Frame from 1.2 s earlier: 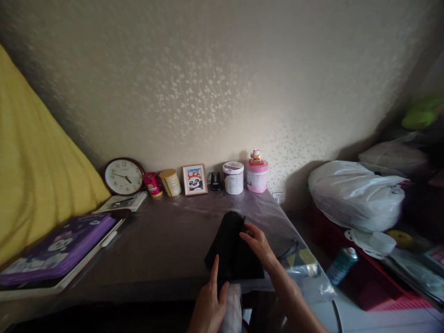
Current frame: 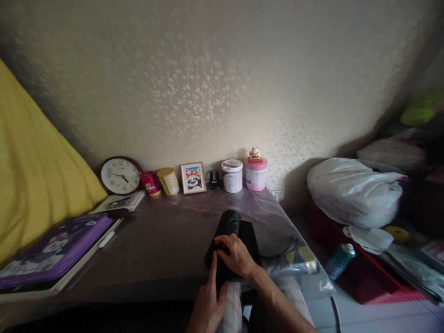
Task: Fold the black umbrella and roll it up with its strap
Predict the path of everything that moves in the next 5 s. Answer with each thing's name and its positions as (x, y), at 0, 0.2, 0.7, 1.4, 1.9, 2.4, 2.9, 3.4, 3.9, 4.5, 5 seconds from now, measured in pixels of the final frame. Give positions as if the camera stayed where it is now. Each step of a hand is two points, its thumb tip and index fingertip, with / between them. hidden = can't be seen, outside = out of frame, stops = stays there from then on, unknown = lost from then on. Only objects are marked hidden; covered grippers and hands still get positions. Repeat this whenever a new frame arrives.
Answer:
left hand: (224, 281)/(212, 256) (224, 280)/(216, 256) (223, 279)/(216, 255) (226, 278)/(214, 257) (228, 279)/(213, 258) (223, 278)/(215, 256) (223, 277)/(214, 256) (224, 275)/(212, 260) (225, 276)/(213, 257) (222, 273)/(214, 255) (220, 269)/(208, 254)
right hand: (221, 251)/(213, 243) (227, 247)/(218, 244) (237, 225)/(228, 219) (257, 230)/(252, 227) (247, 233)/(247, 227) (234, 230)/(236, 220) (234, 228)/(230, 222) (224, 250)/(218, 249) (225, 256)/(216, 253) (232, 227)/(225, 221) (250, 227)/(250, 223)

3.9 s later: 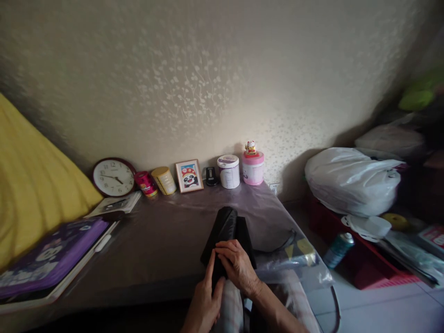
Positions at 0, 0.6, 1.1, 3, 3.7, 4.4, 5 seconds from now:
right hand: (222, 254)/(214, 251) (230, 223)/(222, 218) (248, 222)/(248, 218) (227, 217)/(227, 213) (218, 227)/(214, 222) (212, 253)/(205, 253) (230, 225)/(220, 220)

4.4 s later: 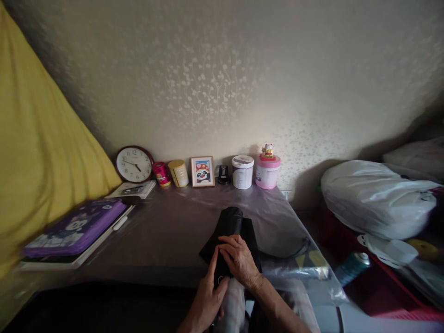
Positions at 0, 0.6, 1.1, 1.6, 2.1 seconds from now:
right hand: (223, 250)/(216, 249) (241, 226)/(232, 219) (258, 228)/(252, 225) (256, 239)/(253, 230) (240, 231)/(237, 224)

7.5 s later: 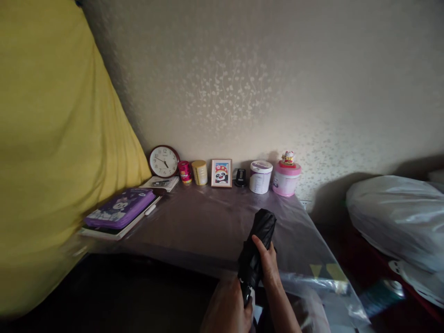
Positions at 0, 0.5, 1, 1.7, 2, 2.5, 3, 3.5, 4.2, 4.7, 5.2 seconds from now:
right hand: (255, 237)/(256, 237) (250, 237)/(255, 236) (247, 238)/(250, 234) (246, 238)/(247, 235) (246, 239)/(246, 234) (246, 238)/(251, 234) (254, 238)/(251, 236) (248, 239)/(253, 236) (254, 239)/(255, 236) (257, 239)/(255, 237) (253, 240)/(254, 238)

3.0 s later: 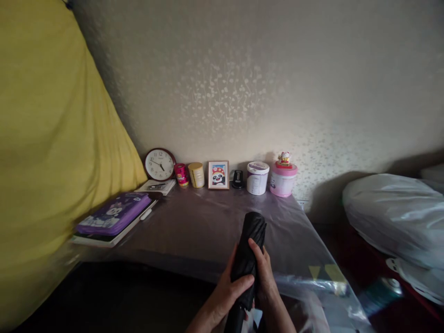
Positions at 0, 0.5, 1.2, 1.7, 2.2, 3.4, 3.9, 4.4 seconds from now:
black folding umbrella: (247, 258) (248, 255) (250, 255) (251, 257) (251, 258) (245, 266) (244, 269) (243, 264)
left hand: (253, 273)/(235, 247) (253, 286)/(232, 245) (257, 289)/(232, 253) (258, 290)/(243, 261) unknown
right hand: (252, 240)/(249, 238) (246, 242)/(251, 238) (251, 241)/(253, 238) (254, 242)/(252, 239) (251, 242)/(252, 240) (243, 245)/(252, 236) (240, 252)/(236, 252) (235, 257)/(231, 261)

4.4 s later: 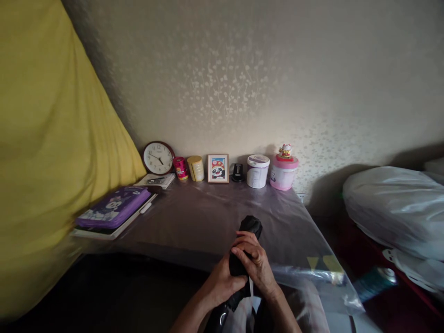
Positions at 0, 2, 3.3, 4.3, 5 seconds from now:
black folding umbrella: (241, 256) (249, 242) (246, 236) (245, 237) (233, 232)
left hand: (248, 277)/(248, 250) (245, 247)/(254, 263) (238, 238)/(240, 247) (233, 269)/(234, 241) (214, 259)/(216, 234)
right hand: (234, 250)/(229, 254) (265, 226)/(258, 222) (256, 238)/(260, 224) (263, 237)/(257, 227) (275, 237)/(270, 232)

